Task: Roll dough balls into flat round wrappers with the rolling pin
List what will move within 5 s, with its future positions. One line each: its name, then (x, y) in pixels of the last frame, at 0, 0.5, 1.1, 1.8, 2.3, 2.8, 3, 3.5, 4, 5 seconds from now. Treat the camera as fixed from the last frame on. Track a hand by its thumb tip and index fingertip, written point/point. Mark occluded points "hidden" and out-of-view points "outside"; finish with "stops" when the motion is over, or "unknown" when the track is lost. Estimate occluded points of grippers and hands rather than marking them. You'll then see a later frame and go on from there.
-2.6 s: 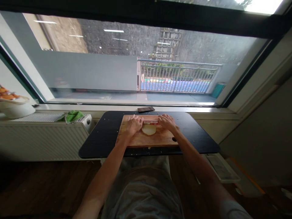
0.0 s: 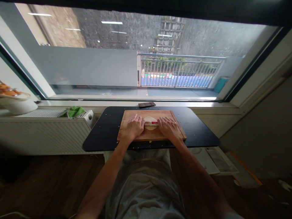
wooden rolling pin: (151, 123) (151, 124) (151, 121) (150, 122) (150, 118) stops
left hand: (144, 120)/(142, 119) (144, 120)/(140, 115) (142, 116)/(140, 111) (143, 116)/(142, 115) (138, 114)/(140, 112) (141, 123)/(145, 124) stops
right hand: (159, 120)/(159, 119) (157, 120)/(156, 116) (158, 118)/(156, 113) (156, 119)/(154, 116) (152, 117)/(150, 115) (152, 115)/(152, 117) (153, 115)/(153, 118) stops

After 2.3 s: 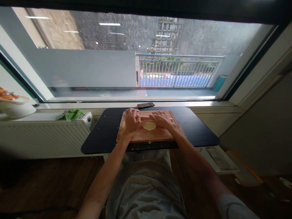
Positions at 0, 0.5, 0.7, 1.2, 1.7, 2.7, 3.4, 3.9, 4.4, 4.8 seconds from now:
left hand: (137, 115)/(139, 113) (140, 123)/(144, 125) (140, 124)/(145, 125) (140, 125)/(145, 126) (141, 125)/(146, 125) (141, 124)/(145, 126) (144, 124)/(146, 124) (147, 126)/(145, 128) stops
right hand: (151, 117)/(149, 116) (151, 116)/(151, 118) (152, 116)/(152, 118) stops

